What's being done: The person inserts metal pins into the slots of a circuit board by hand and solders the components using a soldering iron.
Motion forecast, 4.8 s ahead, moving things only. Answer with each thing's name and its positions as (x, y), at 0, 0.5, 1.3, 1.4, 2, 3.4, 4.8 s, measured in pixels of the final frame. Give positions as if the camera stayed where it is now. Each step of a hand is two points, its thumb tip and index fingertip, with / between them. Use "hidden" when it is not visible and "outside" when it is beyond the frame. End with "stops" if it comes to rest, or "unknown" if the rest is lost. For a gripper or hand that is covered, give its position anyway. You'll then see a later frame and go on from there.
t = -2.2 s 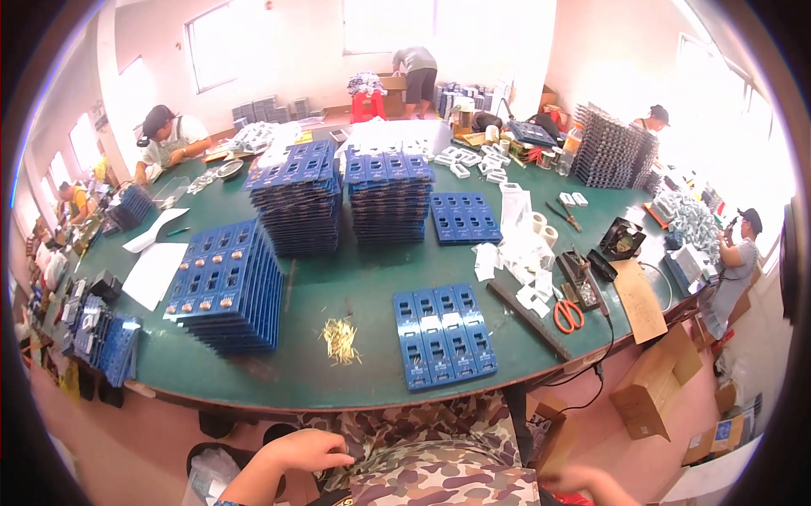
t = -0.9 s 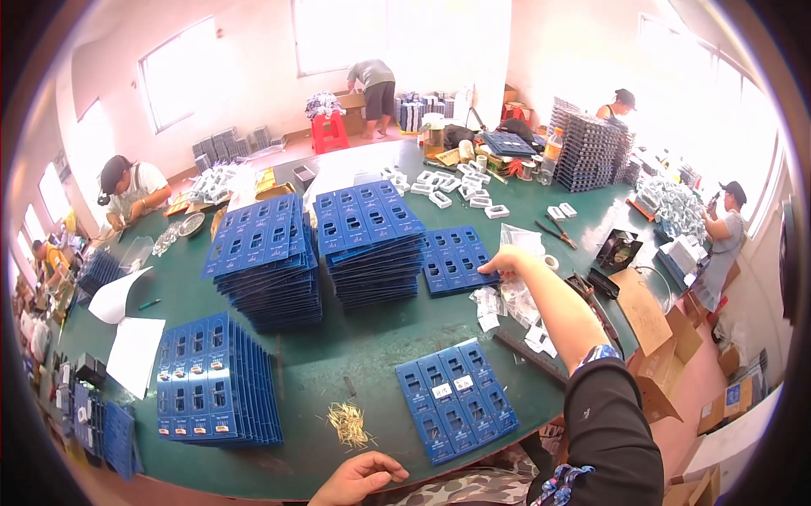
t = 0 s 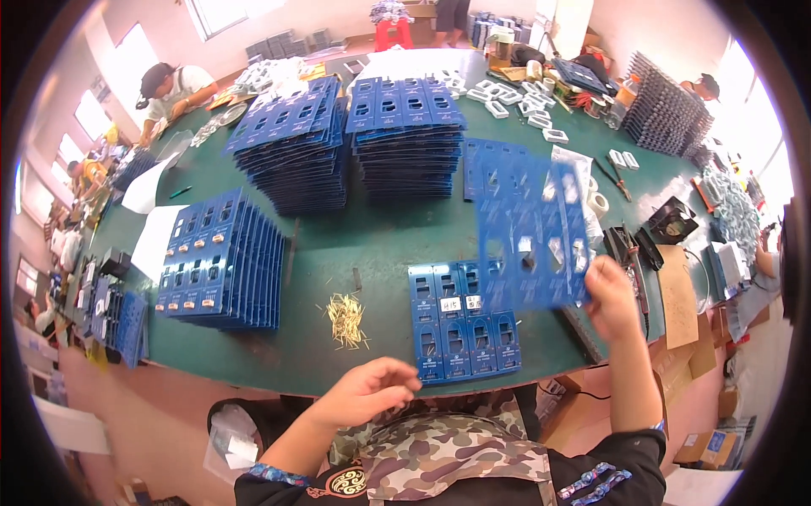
blue circuit board panel: (532, 231) (469, 317) (465, 321) (465, 321) (463, 320) (462, 318) (468, 310)
left hand: (403, 390)/(412, 375) (430, 371)/(419, 336) (427, 372)/(411, 338) (425, 369)/(408, 335) (453, 362)/(415, 300) (469, 361)/(459, 303) (385, 435)/(389, 429)
right hand: (588, 270)/(587, 275) (519, 346)/(526, 348) (517, 350)/(532, 349) (518, 348)/(532, 344) (486, 364)/(508, 308) (482, 360)/(497, 312) (511, 447)/(516, 442)

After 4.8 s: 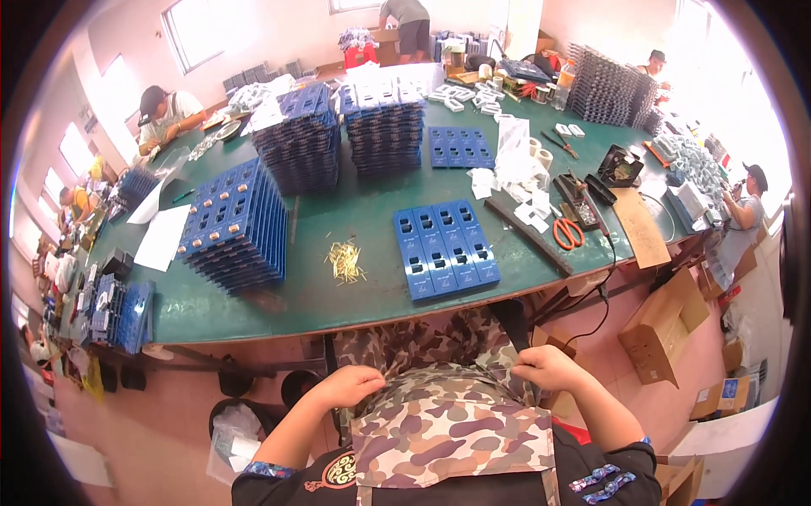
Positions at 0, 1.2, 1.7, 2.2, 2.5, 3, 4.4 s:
grey soldering iron: (593, 209) (593, 209) (593, 209) (593, 209) (593, 209) (587, 217) (493, 253)
thin solder wire: hidden (448, 329) (441, 314) (473, 312) (488, 321) hidden hidden
left hand: (386, 381)/(390, 378) (429, 341)/(425, 332) (426, 326)/(423, 320) (456, 329)/(455, 326) (478, 332)/(476, 330) (473, 320)/(472, 321) (501, 261)/(509, 268)
right hand: (511, 373)/(515, 370) (463, 286)/(452, 275) (491, 278)/(480, 261) (490, 293)/(482, 297) (501, 302)/(489, 308) (590, 230)/(598, 229) (557, 286)/(559, 283)

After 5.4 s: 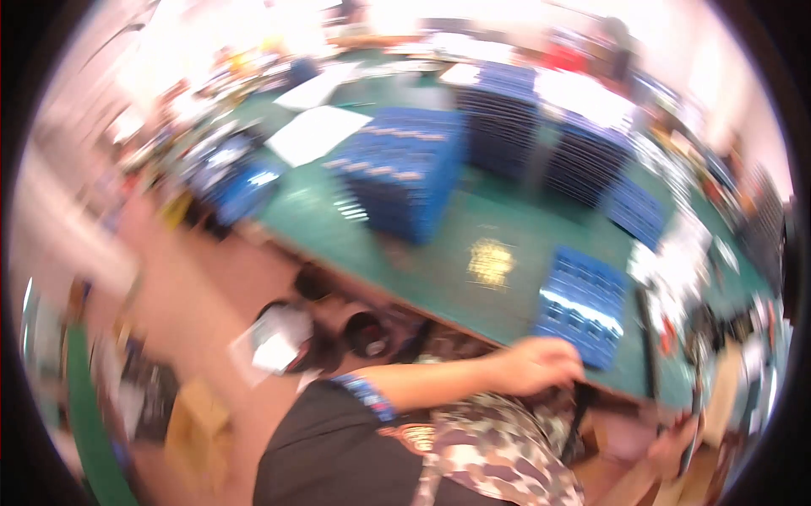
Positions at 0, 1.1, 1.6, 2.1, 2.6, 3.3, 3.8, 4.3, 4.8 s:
grey soldering iron: (692, 430) (691, 390) (689, 404) (675, 405) (668, 392) (686, 420) (666, 416) (642, 389) (633, 390)
left hand: (574, 370)/(576, 376) (506, 306)/(504, 315) (507, 308)/(504, 316) (507, 308)/(506, 316) (584, 330)/(570, 341) (675, 461)/(643, 469) (571, 340)/(577, 340) (573, 340)/(585, 333) (568, 344)/(588, 339)
right hand: (691, 426)/(695, 410) (696, 398)/(690, 395) (695, 409)/(688, 408) (665, 417)/(678, 408) (662, 412)/(665, 399) (677, 452)/(692, 430) (675, 431)/(679, 418) (643, 394)/(649, 390) (630, 395)/(639, 391)

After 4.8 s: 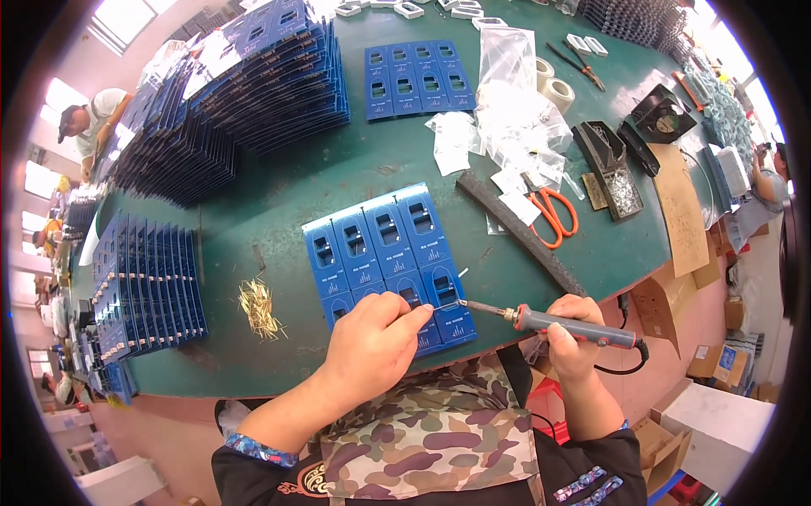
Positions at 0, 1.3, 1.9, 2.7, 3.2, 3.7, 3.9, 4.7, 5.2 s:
thin solder wire: (445, 306) (446, 308) (446, 305) (446, 294) (446, 287) (447, 291) (447, 291) (442, 297) (439, 302)

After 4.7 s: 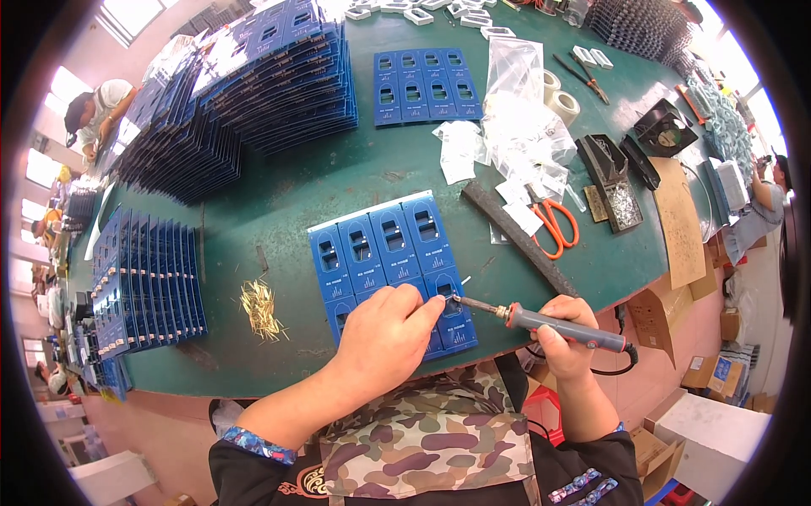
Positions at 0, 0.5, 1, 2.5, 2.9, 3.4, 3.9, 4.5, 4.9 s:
grey soldering iron: (539, 323) (548, 319) (512, 331) (514, 317) (521, 316) (516, 320) (519, 322) (513, 326) (525, 329)
thin solder wire: (445, 303) (442, 308) (476, 358) (412, 305) (413, 307) (415, 310) (414, 309) (415, 309) (421, 321)
right hand: (536, 328)/(546, 318) (549, 326)/(558, 313) (500, 364)/(514, 331) (517, 323)/(514, 305) (528, 321)/(524, 305) (518, 328)/(515, 310) (523, 327)/(520, 309) (515, 335)/(513, 315) (530, 336)/(526, 319)

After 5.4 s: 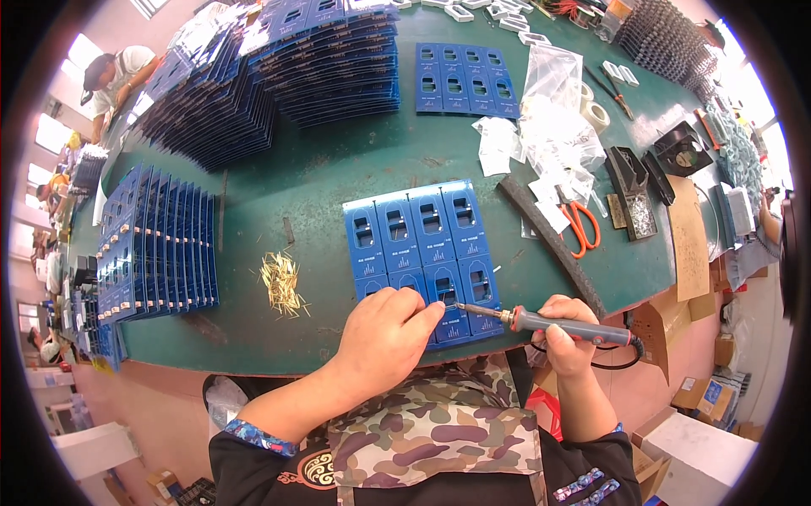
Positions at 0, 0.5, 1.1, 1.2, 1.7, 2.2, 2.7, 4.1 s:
grey soldering iron: (544, 324) (546, 323) (550, 322) (547, 325) (543, 325) (547, 310) (516, 317) (514, 312)
thin solder wire: (450, 306) (450, 305) (451, 305) (452, 306) (453, 306) (464, 343) (436, 329) hidden
left hand: (424, 325)/(439, 311) (425, 324)/(439, 310) (426, 324)/(440, 311) (427, 324)/(441, 311) (429, 324)/(443, 311) (443, 353)/(449, 344) (415, 344)/(421, 333) unknown
right hand: (545, 330)/(542, 313) (549, 330)/(545, 315) (553, 328)/(548, 313) (551, 330)/(547, 314) (545, 333)/(542, 316) (536, 342)/(555, 307) (509, 340)/(522, 310) (506, 320)/(510, 304)

